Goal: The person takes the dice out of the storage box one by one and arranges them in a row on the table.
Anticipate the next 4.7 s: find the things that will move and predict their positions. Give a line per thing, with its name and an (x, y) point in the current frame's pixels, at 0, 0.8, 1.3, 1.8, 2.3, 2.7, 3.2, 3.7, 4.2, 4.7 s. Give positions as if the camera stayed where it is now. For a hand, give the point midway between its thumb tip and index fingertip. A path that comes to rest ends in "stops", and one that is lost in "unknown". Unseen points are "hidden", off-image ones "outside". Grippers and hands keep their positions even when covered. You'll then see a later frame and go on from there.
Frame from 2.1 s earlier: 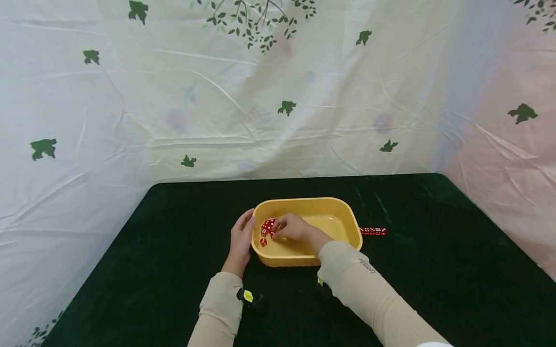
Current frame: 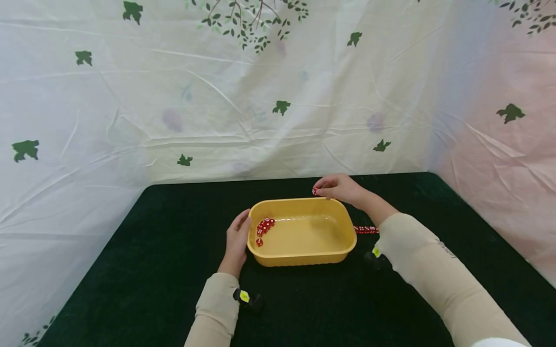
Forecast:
red die with white dots: (315, 191) (358, 195) (376, 210) (382, 219) (383, 225) stops
right hand: (316, 191) (360, 194) (378, 209) (385, 218) (385, 222) (383, 224) (382, 222) (384, 203) (367, 185) (336, 177)

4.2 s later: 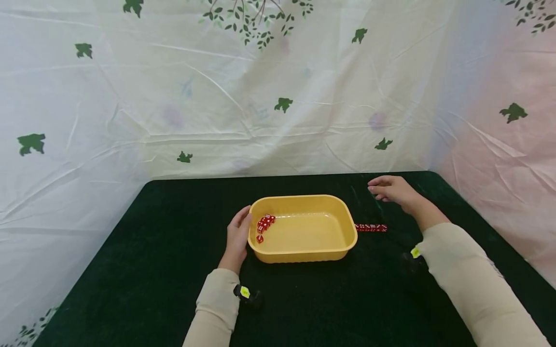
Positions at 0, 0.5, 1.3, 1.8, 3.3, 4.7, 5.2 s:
red die with white dots: (273, 219) (273, 219) (273, 219) (273, 219) (273, 219) (275, 219) (281, 210)
right hand: (369, 186) (338, 177) (298, 187) (281, 202) (272, 219) (275, 223) (281, 212)

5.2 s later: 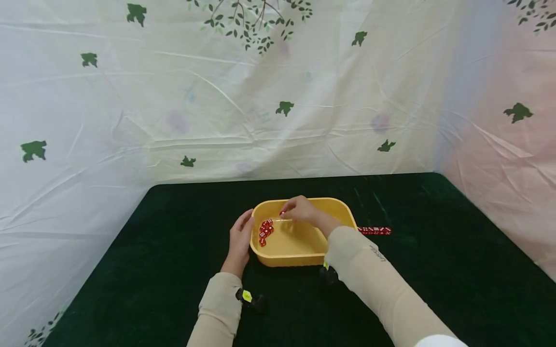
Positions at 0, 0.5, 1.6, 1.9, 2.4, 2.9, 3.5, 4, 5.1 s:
red die with white dots: (281, 213) (294, 201) (362, 191) (381, 201) (393, 217) (396, 226) (395, 230) stops
right hand: (282, 215) (294, 204) (362, 191) (381, 201) (394, 217) (396, 225) (394, 229) (392, 230) (385, 199)

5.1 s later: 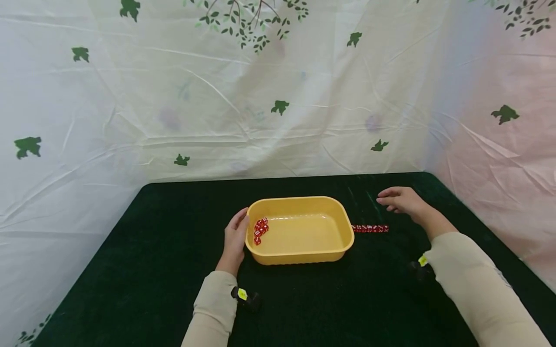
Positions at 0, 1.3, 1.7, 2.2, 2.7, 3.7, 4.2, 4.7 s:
right hand: (378, 197) (306, 184) (291, 194) (274, 205) (266, 218) (266, 228) stops

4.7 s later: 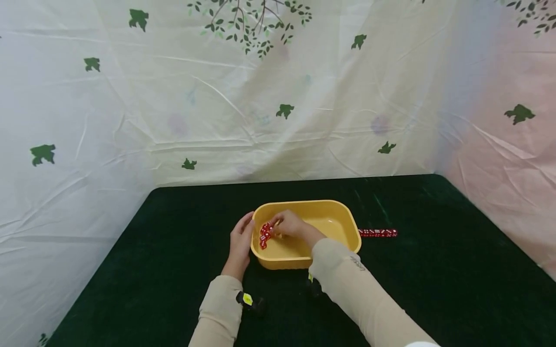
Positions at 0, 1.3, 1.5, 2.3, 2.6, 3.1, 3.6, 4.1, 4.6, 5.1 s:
red die with white dots: (272, 231) (300, 199) (307, 195) (352, 191) (368, 198) (392, 217) (400, 231) (400, 236) stops
right hand: (271, 229) (299, 202) (307, 198) (352, 191) (368, 198) (393, 216) (403, 229) (402, 233) stops

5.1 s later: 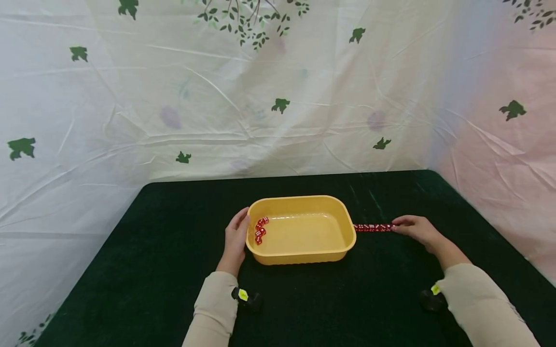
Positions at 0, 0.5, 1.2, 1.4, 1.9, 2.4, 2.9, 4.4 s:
right hand: (393, 224) (396, 206) (371, 176) (359, 169) (329, 171) (299, 184) (279, 201) (262, 225)

